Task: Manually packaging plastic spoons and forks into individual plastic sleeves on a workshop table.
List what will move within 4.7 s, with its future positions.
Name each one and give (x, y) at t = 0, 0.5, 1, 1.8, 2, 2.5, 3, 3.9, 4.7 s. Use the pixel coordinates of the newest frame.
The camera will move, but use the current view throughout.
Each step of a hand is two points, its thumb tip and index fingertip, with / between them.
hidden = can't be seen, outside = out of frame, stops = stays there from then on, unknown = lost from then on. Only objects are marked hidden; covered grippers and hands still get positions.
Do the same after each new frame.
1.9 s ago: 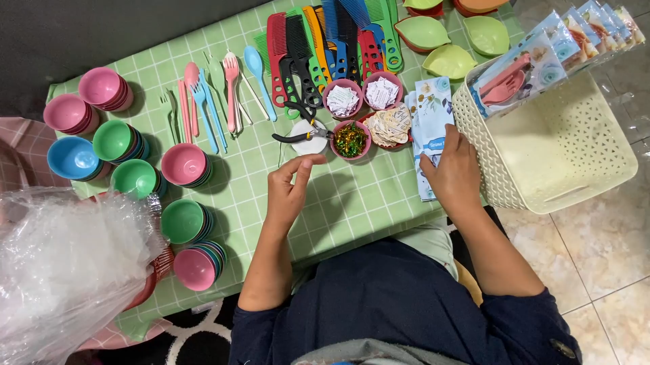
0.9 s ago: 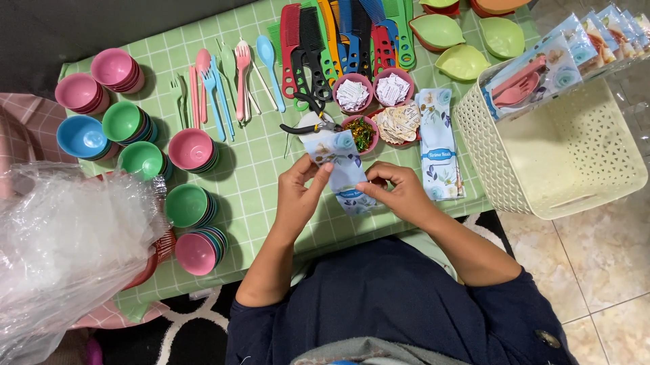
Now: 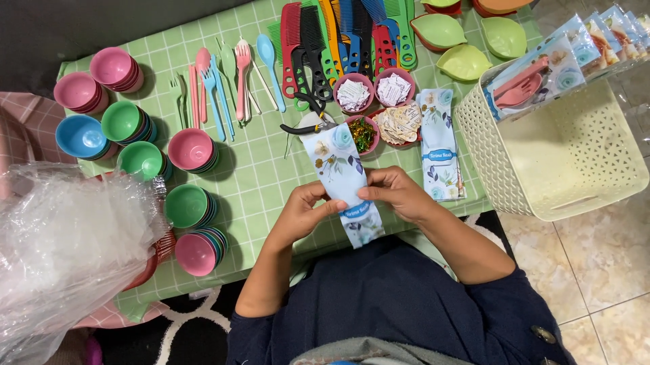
blue floral thank-you card: (344, 186) (341, 183) (339, 183) (347, 205) (342, 201) (344, 209) (356, 212) (357, 197) (341, 175)
left hand: (348, 205)/(347, 201) (338, 193)/(338, 188) (339, 187)/(336, 189) (339, 193)/(337, 199) (318, 174)/(320, 171) (323, 172)/(327, 173) (334, 177)/(337, 178) (354, 208)/(347, 203) (344, 203)/(336, 205)
right hand: (357, 194)/(362, 198) (348, 197)/(354, 197) (353, 183)/(359, 186) (356, 191)/(354, 190) (353, 187)/(358, 189) (353, 183)/(350, 173) (364, 173)/(373, 177) (369, 170)/(380, 178) (353, 194)/(368, 198)

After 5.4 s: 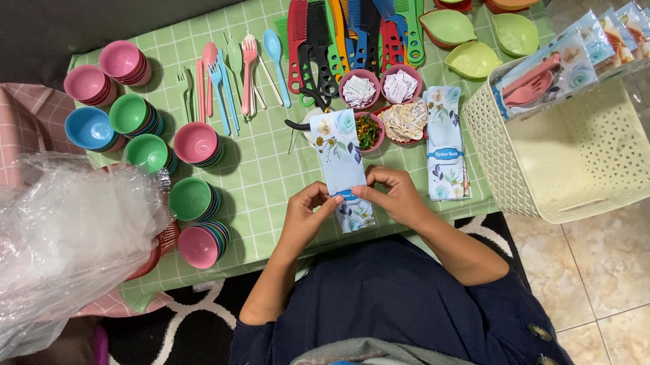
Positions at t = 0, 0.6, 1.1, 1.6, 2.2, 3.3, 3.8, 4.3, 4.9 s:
blue floral thank-you card: (342, 170) (334, 169) (337, 163) (326, 174) (319, 170) (311, 148) (299, 168) (299, 182) (296, 193)
left hand: (344, 198)/(335, 200) (338, 201)/(331, 204) (343, 211)/(338, 210) (335, 216)/(334, 219) (334, 217)/(330, 217) (318, 202)/(319, 208) (310, 202)/(309, 200) (307, 206)/(303, 213) (290, 194)/(278, 171)
right hand: (353, 191)/(369, 196) (349, 203)/(364, 209) (350, 198)/(361, 204) (339, 223)/(342, 223) (336, 216)/(338, 216) (334, 200)/(348, 207) (336, 219)/(347, 218) (319, 202)/(329, 208) (319, 196)/(307, 182)

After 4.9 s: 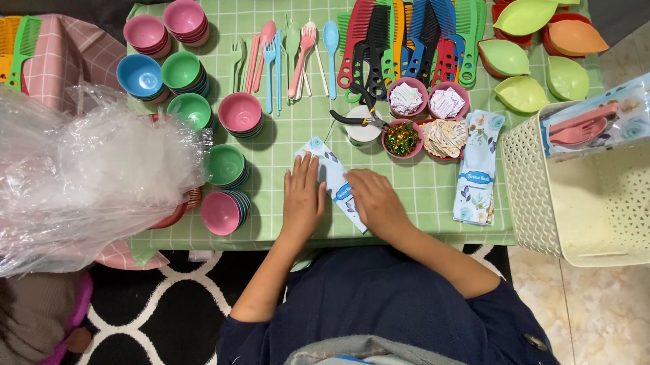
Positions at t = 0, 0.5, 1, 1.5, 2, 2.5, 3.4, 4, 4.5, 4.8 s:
blue floral thank-you card: (334, 182) (333, 180) (333, 180) (333, 180) (333, 180) (333, 180) (333, 180) (334, 181) (341, 195) (365, 175)
clear plastic sleeve: hidden hidden hidden hidden hidden hidden hidden (80, 272) (223, 235) (320, 184)
left hand: (323, 183)/(317, 159) (324, 172)/(325, 159) (316, 162)/(314, 145) (329, 170)/(318, 146) (330, 170)/(318, 146) (137, 295)/(151, 278) (106, 232)/(97, 239) (103, 244)/(95, 250) (232, 235)/(211, 225) (311, 170)/(305, 151)
right hand: (352, 191)/(343, 175) (346, 203)/(335, 184) (342, 205)/(335, 184) (343, 206)/(336, 184) (344, 207)/(336, 183) (344, 208)/(338, 183) (340, 204)/(337, 184) (335, 195)/(340, 162) (345, 191)/(336, 167) (376, 171)/(375, 157)

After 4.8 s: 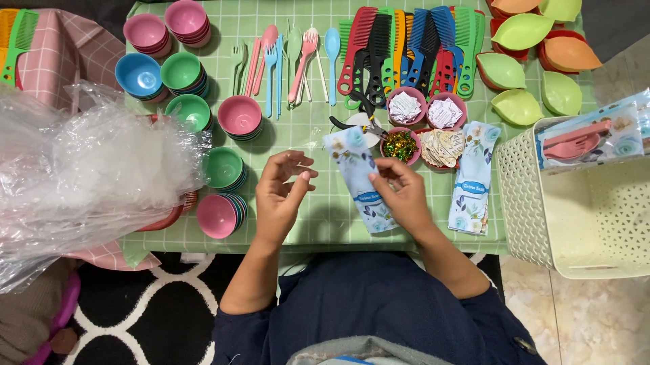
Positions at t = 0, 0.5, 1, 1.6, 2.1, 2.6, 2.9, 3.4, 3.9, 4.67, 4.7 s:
blue floral thank-you card: (361, 179) (389, 171) (369, 150) (374, 153) (374, 156) (357, 205) (364, 180) (365, 176) (357, 191) (355, 197) (355, 197)
clear plastic sleeve: (315, 188) (332, 178) (346, 189) (336, 189) (330, 204) (340, 174) (360, 169) (360, 164) (343, 168) (368, 190) (368, 190)
left hand: (307, 174)/(301, 154) (313, 156)/(319, 143) (342, 166)/(351, 161) (320, 154)/(332, 151) (327, 145)/(339, 137) (302, 121)/(347, 103) (315, 133)/(336, 134) (329, 135)/(337, 135) (319, 143)/(334, 140) (349, 167)/(333, 140) (350, 169)/(334, 140)
right hand: (371, 176)/(370, 163) (406, 163)/(426, 136) (369, 161)/(370, 152) (382, 157)/(377, 154) (372, 177)/(374, 157) (358, 192)/(356, 195) (371, 183)/(368, 185) (371, 184)/(370, 184) (362, 185)/(358, 178) (387, 159)/(406, 158) (388, 159)/(404, 158)

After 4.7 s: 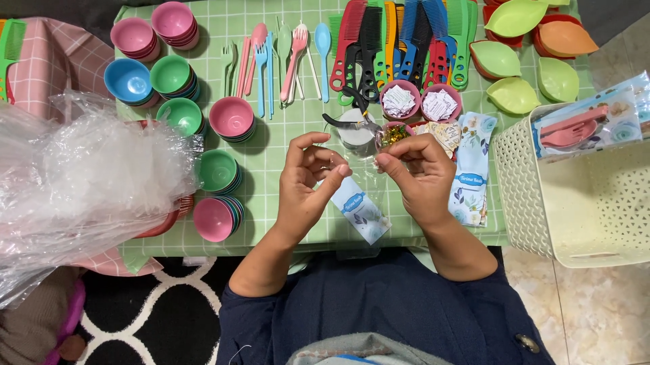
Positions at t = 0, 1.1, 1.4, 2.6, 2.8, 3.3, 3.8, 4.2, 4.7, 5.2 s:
blue floral thank-you card: (349, 197) (349, 197) (349, 197) (448, 111) (534, 70) (428, 49) (385, 65) (386, 66) (382, 67) (369, 71)
clear plastic sleeve: (362, 188) (346, 188) (315, 182) (351, 193) (365, 197) (375, 201) stops
left hand: (343, 168)/(325, 139) (341, 163)/(310, 117) (296, 150)/(298, 139) (324, 157)/(335, 158) (356, 168)/(362, 169) (377, 170)/(379, 169) (377, 166)/(373, 171) (376, 165)/(381, 161) (372, 160)/(378, 153) (373, 158)/(380, 147)
right hand: (381, 156)/(398, 153) (366, 170)/(359, 157) (347, 183)/(347, 158) (453, 128)/(466, 131) (542, 64)/(574, 74) (425, 26)/(433, 18) (384, 52)/(405, 56) (384, 50)/(401, 53) (379, 48)/(395, 48) (372, 55)/(377, 46)

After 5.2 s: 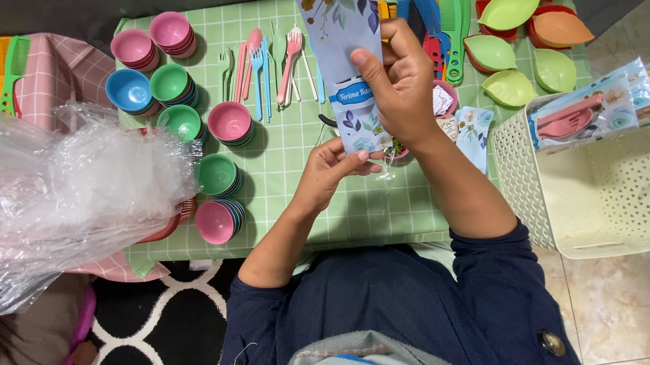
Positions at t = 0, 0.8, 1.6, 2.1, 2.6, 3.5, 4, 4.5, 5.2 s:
blue floral thank-you card: (349, 67) (346, 71) (346, 76) (338, 97) (338, 106) (337, 89) (338, 103) stops
clear plastic sleeve: (370, 195) (367, 195) (363, 197) (360, 208) (357, 210) (353, 202) stops
left hand: (366, 154)/(373, 143) (368, 150)/(381, 145) (353, 149)/(370, 138) (361, 170)/(371, 137) (370, 171)/(375, 146) (364, 158)/(369, 135) (366, 162)/(364, 131) (361, 165)/(358, 132) (360, 155)/(365, 137)
right hand: (356, 52)/(361, 43) (350, 50)/(354, 45) (351, 74)/(364, 64) (343, 104)/(352, 96) (341, 116)/(342, 106) (342, 114)/(340, 105) (345, 127)/(340, 115) (344, 128)/(338, 117) (344, 131)/(348, 124)

